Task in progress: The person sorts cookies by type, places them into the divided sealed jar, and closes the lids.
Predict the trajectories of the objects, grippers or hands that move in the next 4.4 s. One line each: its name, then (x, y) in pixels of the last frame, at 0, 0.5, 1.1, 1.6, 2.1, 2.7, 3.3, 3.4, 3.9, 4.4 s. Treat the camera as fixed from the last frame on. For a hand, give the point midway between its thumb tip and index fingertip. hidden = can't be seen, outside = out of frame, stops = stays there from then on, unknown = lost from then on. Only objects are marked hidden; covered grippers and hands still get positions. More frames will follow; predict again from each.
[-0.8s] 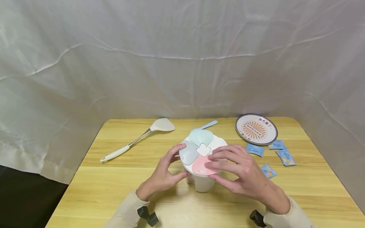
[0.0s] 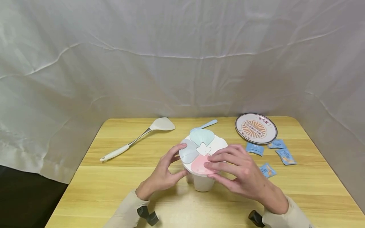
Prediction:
pink flip lid: (204, 165) (203, 165) (203, 150) (203, 146) (204, 148) stops
right hand: (209, 172) (209, 171) (207, 149) (208, 140) (215, 142) (239, 137) (252, 145) (254, 147) (260, 159) (263, 169)

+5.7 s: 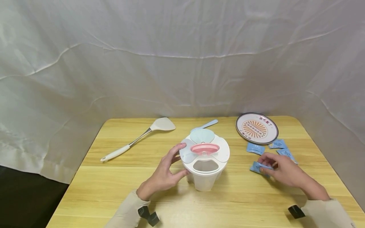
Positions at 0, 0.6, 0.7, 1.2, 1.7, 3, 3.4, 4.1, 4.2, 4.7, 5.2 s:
blue cookie packet: (260, 168) (250, 154) (249, 154) (242, 153) (239, 152) (208, 161) (208, 163) (204, 168) (204, 168) (201, 167) hidden
right hand: (259, 167) (252, 153) (251, 152) (247, 150) (246, 149) (216, 159) (215, 162) (215, 166) (213, 169) (209, 168) (216, 164)

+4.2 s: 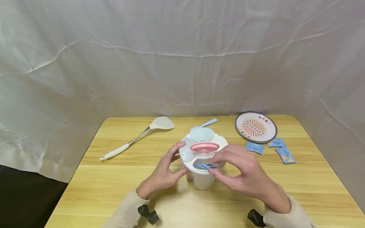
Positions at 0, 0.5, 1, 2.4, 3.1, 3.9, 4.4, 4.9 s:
right hand: (212, 167) (209, 167) (215, 163) (248, 145) (252, 151) (252, 152) (253, 151) (254, 147)

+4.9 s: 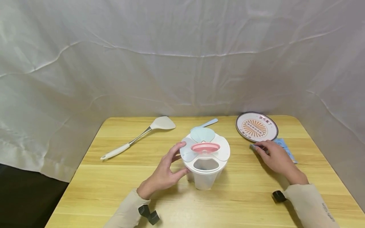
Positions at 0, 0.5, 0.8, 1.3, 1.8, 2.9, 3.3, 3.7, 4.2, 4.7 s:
blue cookie packet: (255, 148) (250, 153) (246, 150) (243, 145) (241, 145) (214, 160) (207, 164) hidden hidden hidden
right hand: (255, 148) (251, 145) (248, 142) (247, 141) (249, 142) (225, 157) (218, 163) (219, 162) (228, 158) (247, 150)

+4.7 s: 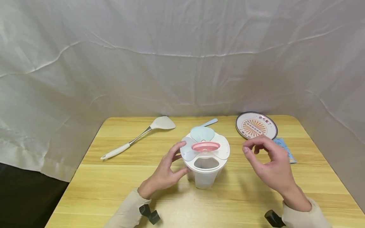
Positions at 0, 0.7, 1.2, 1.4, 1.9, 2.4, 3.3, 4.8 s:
blue cookie packet: (290, 156) (290, 156) (290, 156) (290, 156) (290, 156) (285, 153) (285, 156) (266, 146)
right hand: (246, 149) (265, 142) (273, 139) (274, 139) (276, 144) (283, 147) (286, 151) (268, 141)

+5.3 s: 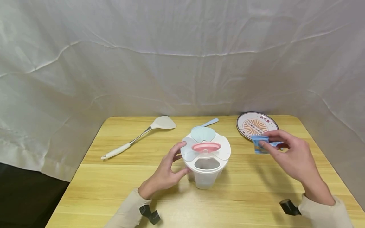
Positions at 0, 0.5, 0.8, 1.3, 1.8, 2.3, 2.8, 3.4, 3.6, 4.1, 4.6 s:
blue cookie packet: (261, 144) (254, 144) (251, 144) (241, 147) (221, 155) (210, 159) (202, 166) stops
right hand: (262, 140) (257, 142) (254, 142) (246, 147) (227, 154) (216, 158) (219, 158) (240, 149) (250, 142) (265, 134) (275, 133)

